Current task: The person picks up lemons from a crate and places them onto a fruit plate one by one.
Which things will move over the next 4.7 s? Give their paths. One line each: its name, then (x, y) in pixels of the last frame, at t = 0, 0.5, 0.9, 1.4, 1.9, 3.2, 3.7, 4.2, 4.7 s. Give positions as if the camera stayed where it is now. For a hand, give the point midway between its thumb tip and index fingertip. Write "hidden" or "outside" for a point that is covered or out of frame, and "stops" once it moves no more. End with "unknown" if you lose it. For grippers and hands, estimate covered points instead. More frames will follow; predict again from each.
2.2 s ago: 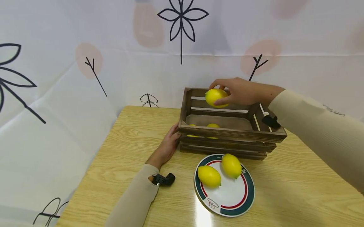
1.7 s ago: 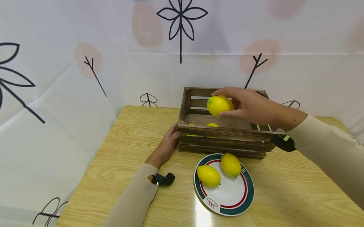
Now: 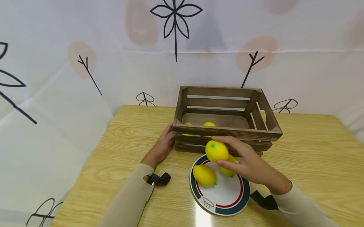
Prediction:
yellow lemon: (217, 151) (215, 154) (213, 156) (213, 158) (213, 160) (213, 165) stops
right hand: (221, 151) (217, 154) (215, 157) (215, 158) (214, 161) (217, 162) (226, 156) (236, 150) (239, 126)

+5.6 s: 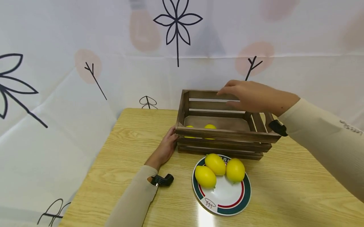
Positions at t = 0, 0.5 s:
right hand: (228, 101) (218, 101)

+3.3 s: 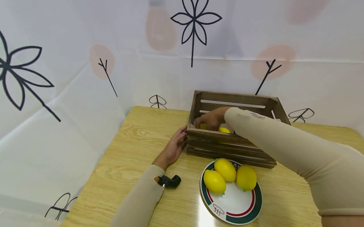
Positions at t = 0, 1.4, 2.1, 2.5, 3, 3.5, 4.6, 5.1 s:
yellow lemon: (204, 128) (219, 108) (229, 104) (235, 115) (243, 133) (243, 150) (244, 161) (239, 167)
right hand: (207, 135) (220, 114) (227, 106) (235, 117) (242, 136) (244, 154) (245, 166) (239, 171)

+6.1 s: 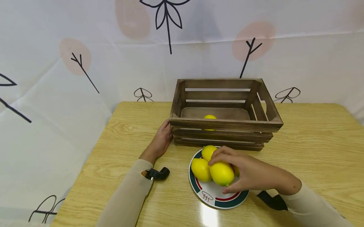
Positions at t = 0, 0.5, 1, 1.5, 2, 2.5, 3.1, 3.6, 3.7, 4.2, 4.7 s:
yellow lemon: (222, 173) (224, 178) (225, 180) (224, 181) (225, 187) stops
right hand: (221, 180) (222, 186) (223, 188) (224, 189) (226, 188) (230, 167) (238, 144) (234, 119) (232, 113) (224, 95) (217, 97)

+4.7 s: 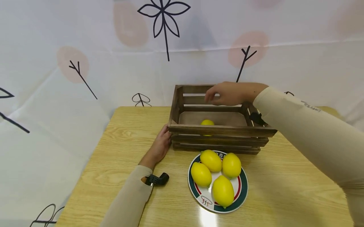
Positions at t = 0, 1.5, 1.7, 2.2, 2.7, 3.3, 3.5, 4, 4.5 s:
yellow lemon: (208, 127) (210, 122) (210, 121) (208, 120) (207, 118) (206, 114) (206, 113) (204, 107) (209, 95)
right hand: (214, 103) (212, 124) (212, 123) (211, 125) (212, 124) (210, 121) (210, 119) (209, 112) (209, 100)

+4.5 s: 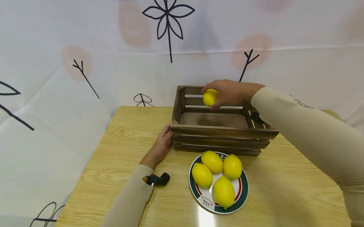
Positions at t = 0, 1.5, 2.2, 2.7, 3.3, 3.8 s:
yellow lemon: (211, 98) (233, 119) (221, 151) (214, 162) (214, 169) (215, 170)
right hand: (211, 102) (235, 126) (225, 159) (217, 168) (216, 176) (215, 177)

